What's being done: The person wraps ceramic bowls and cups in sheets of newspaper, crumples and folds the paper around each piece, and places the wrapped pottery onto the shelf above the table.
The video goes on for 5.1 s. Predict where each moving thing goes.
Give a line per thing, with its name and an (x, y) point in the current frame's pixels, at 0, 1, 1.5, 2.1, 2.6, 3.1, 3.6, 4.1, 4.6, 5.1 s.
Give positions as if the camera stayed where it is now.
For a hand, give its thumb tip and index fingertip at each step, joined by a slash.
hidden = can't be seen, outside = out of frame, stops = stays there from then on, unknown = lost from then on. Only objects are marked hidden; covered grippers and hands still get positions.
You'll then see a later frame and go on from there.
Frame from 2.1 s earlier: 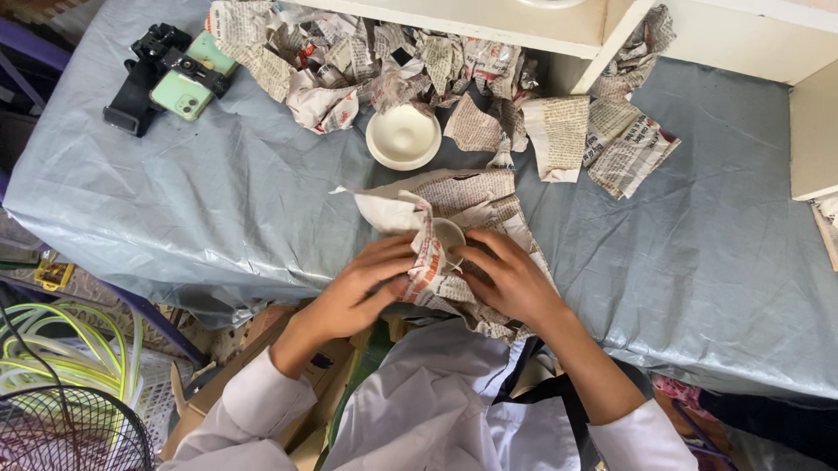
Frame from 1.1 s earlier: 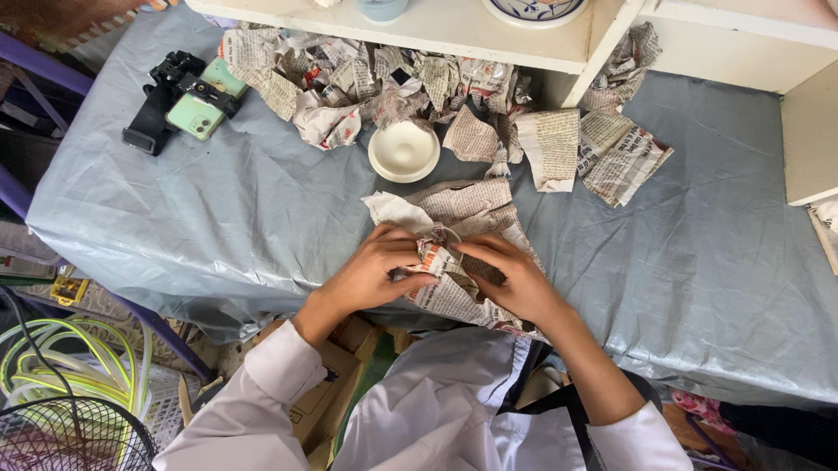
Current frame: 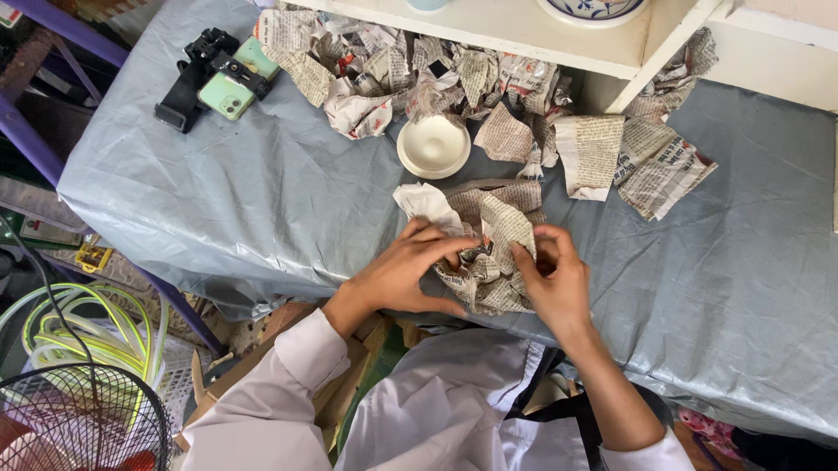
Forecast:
newspaper sheet with orange headline and photo: (482, 249) (481, 240) (501, 258) (492, 247) (492, 262) (511, 226) (449, 251) (551, 210) (594, 208) (577, 210)
left hand: (458, 313)/(473, 251) (437, 263)/(416, 244) (453, 262)/(468, 237) (454, 264)/(452, 210) (464, 259)/(470, 244) (465, 251)/(466, 224) (456, 221)/(474, 219) (505, 192)/(545, 185) (602, 182)/(593, 185) (574, 171)/(566, 192)
right hand: (517, 249)/(534, 233) (475, 297)/(462, 270) (474, 307)/(460, 286) (475, 306)/(462, 278) (489, 309)/(494, 257) (494, 270)/(542, 226) (485, 257)/(470, 244) (563, 197)/(563, 211) (634, 193)/(615, 195) (575, 185)/(580, 213)

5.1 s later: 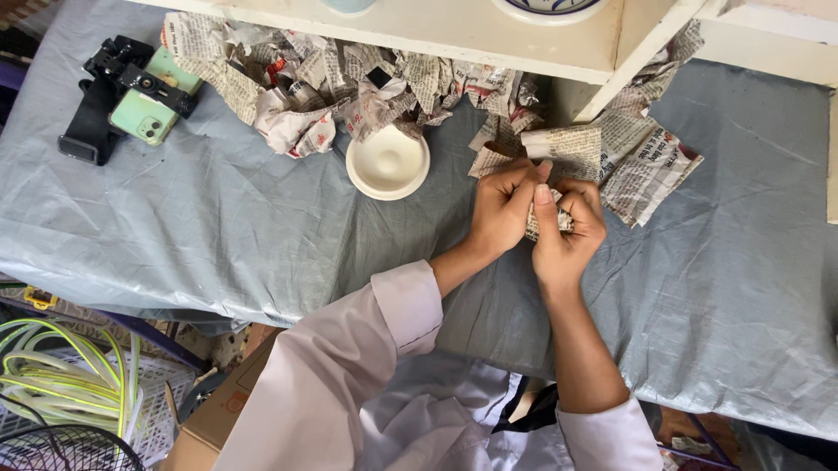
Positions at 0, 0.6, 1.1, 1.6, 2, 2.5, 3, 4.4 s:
newspaper sheet with orange headline and photo: (547, 213) (529, 195) (513, 190) (645, 144) (730, 61) hidden hidden hidden
torn newspaper piece with dense text: (564, 148) (564, 148) (564, 148) hidden hidden hidden (597, 138) (585, 185)
torn newspaper piece with bold black headline: (648, 173) (648, 173) (648, 173) (648, 173) (648, 173) (612, 170) (618, 158) (551, 232)
left hand: (542, 170)/(535, 193) (492, 138)/(512, 156) (487, 140)/(505, 132) (503, 134)/(527, 136) (560, 155)/(549, 146) (561, 165)/(554, 147) (538, 154)/(526, 120) (556, 167)/(564, 154)
right hand: (543, 188)/(551, 216) (505, 206)/(562, 176) (500, 210)/(524, 173) (665, 160)/(679, 143) (700, 57)/(718, 31) (609, 89)/(622, 47) (564, 173)/(606, 142) (551, 226)/(559, 205)

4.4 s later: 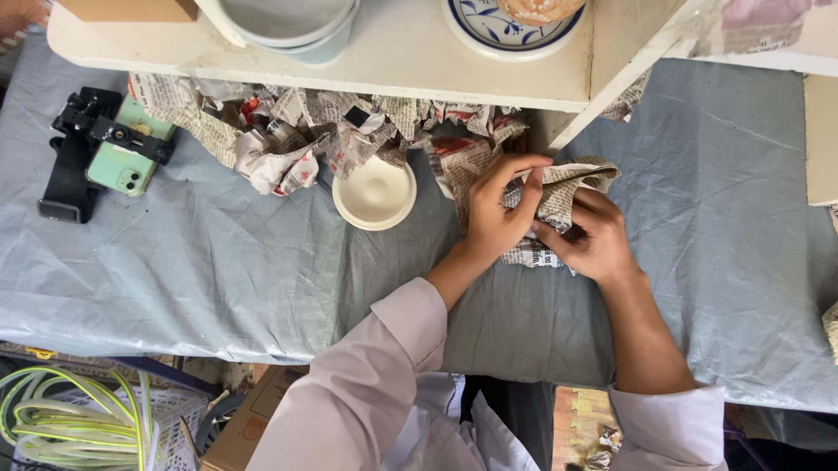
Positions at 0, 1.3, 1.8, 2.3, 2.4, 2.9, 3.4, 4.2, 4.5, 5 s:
newspaper sheet with red and yellow advert: (278, 166) (278, 166) (278, 166) (278, 166) (278, 166) (278, 166) (278, 166) (278, 166) (278, 166) (259, 149)
torn newspaper piece with dense text: (566, 190) (502, 155) (476, 158) (494, 150) (494, 154) (493, 157) (494, 168) (489, 155) (489, 158) (449, 169)
torn newspaper piece with bold black headline: (537, 246) (483, 239) (468, 214) (470, 223) (463, 229) (479, 224) (478, 217) (482, 210) (476, 213) (498, 175)
left hand: (536, 173)/(542, 160) (478, 127)/(481, 112) (488, 129)/(489, 100) (481, 109)/(494, 99) (476, 109)/(492, 100) (464, 167)/(463, 108) (447, 157)/(466, 97) (471, 152)/(466, 113) (470, 154)/(472, 107) (340, 161)/(316, 124)
right hand: (538, 227)/(543, 206) (479, 227)/(484, 161) (455, 127)/(470, 92) (487, 196)/(493, 176) (476, 207)/(484, 181) (489, 200)/(491, 178) (488, 193)/(496, 187) (476, 206)/(489, 181) (465, 233)/(475, 184) (464, 216)/(469, 171)

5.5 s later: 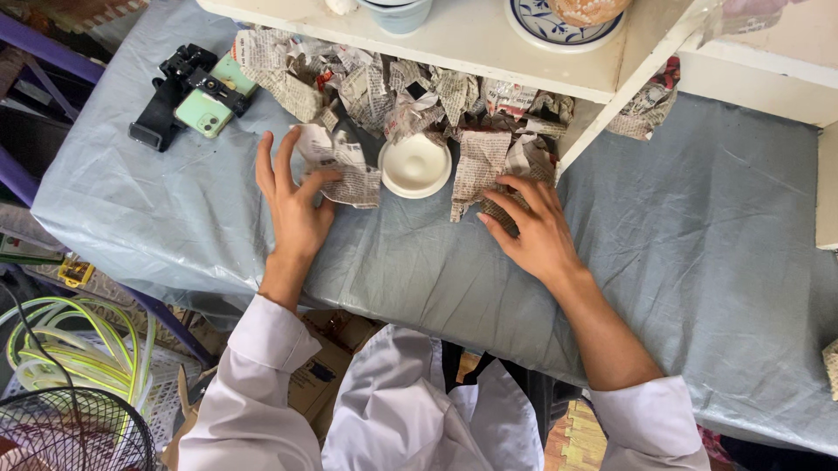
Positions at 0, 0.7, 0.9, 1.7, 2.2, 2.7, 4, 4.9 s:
newspaper sheet with red and yellow advert: (338, 167) (450, 236) (446, 236) (441, 249) (436, 238) (424, 242) (373, 252) (377, 207)
left hand: (325, 197)/(333, 180) (399, 282)/(405, 252) (401, 258)/(405, 244) (402, 262)/(417, 258) (393, 263)/(393, 250) (365, 258)/(356, 251) (368, 277)/(305, 250) (357, 251)/(380, 211)
right hand: (483, 220)/(487, 194) (481, 230)/(475, 215) (479, 236)/(474, 222) (494, 259)/(483, 255) (481, 252)/(479, 246) (482, 250)/(479, 247) (452, 276)/(444, 260) (459, 255)/(455, 253)

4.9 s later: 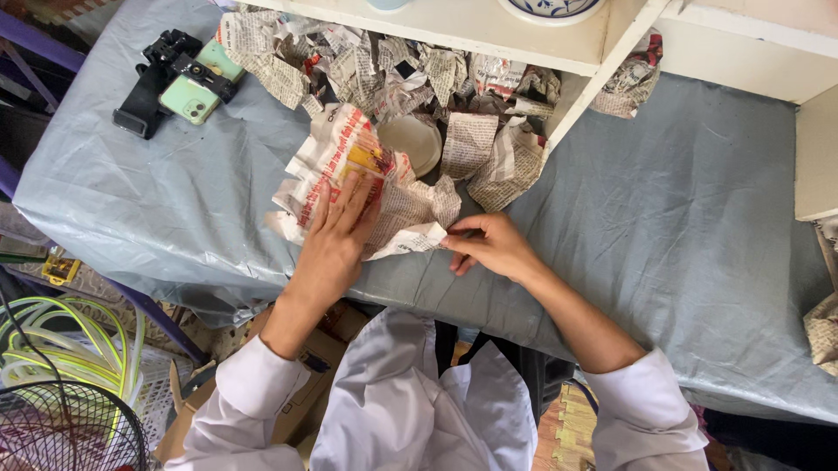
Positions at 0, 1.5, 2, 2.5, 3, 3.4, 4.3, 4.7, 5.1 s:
newspaper sheet with red and yellow advert: (367, 194) (418, 242) (392, 208) (368, 226) (363, 222) (371, 223) (378, 212) (372, 205) (374, 203)
small white ceramic bowl: hidden hidden (403, 251) (398, 256) (401, 248) (407, 234) (406, 235) (400, 230) (394, 226)
left hand: (349, 236)/(371, 196) (443, 284)/(421, 222) (422, 288)/(314, 211) (377, 347)/(365, 341) (390, 321)/(394, 302) (405, 312)/(416, 287) (433, 278)/(420, 261) (425, 267)/(410, 261) (410, 253)/(392, 231)
right hand: (450, 239)/(446, 238) (414, 47)/(411, 35) (438, 269)/(427, 260) (436, 276)/(417, 254) (439, 271)/(430, 257) (449, 274)/(436, 254) (458, 234)/(458, 209) (450, 256)/(441, 234) (435, 275)/(410, 244)

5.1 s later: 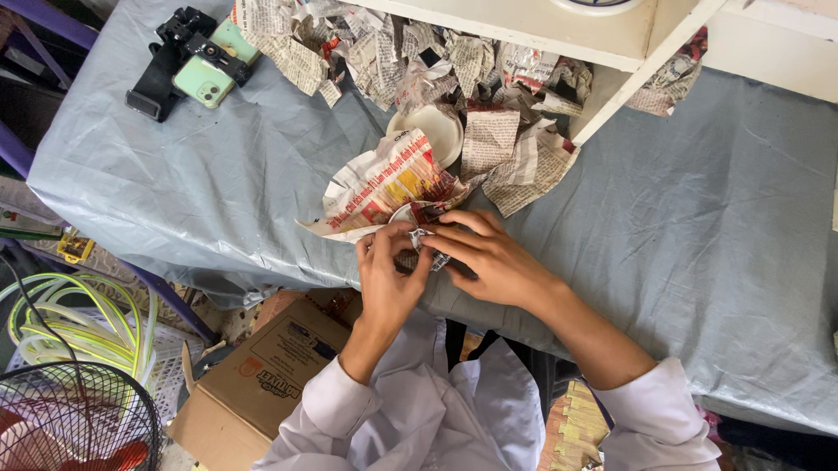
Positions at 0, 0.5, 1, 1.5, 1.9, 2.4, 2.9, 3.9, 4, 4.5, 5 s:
newspaper sheet with red and yellow advert: (390, 196) (393, 188) (392, 207) (440, 232) (426, 248) (430, 238) (465, 262) (574, 170) (604, 156) (703, 107) (686, 103)
small white ceramic bowl: (410, 221) (413, 210) (407, 230) (444, 248) hidden hidden hidden hidden hidden hidden hidden
left hand: (425, 249)/(407, 226) (387, 267)/(382, 255) (412, 245)/(412, 220) (438, 266)/(453, 244) (420, 237)/(435, 226) (398, 225)/(433, 197) (412, 229)/(439, 261) (528, 116)/(555, 152) (549, 116)/(577, 140) (606, 185)/(606, 177) (616, 169)/(616, 161)
right hand: (450, 273)/(426, 240) (447, 252)/(428, 230) (440, 270)/(415, 257) (465, 271)/(450, 231) (440, 269)/(429, 232) (437, 285)/(443, 260) (465, 277)/(477, 243) (602, 196)/(595, 179) (637, 176)/(629, 159) (728, 131)/(720, 122) (718, 55)/(746, 53)

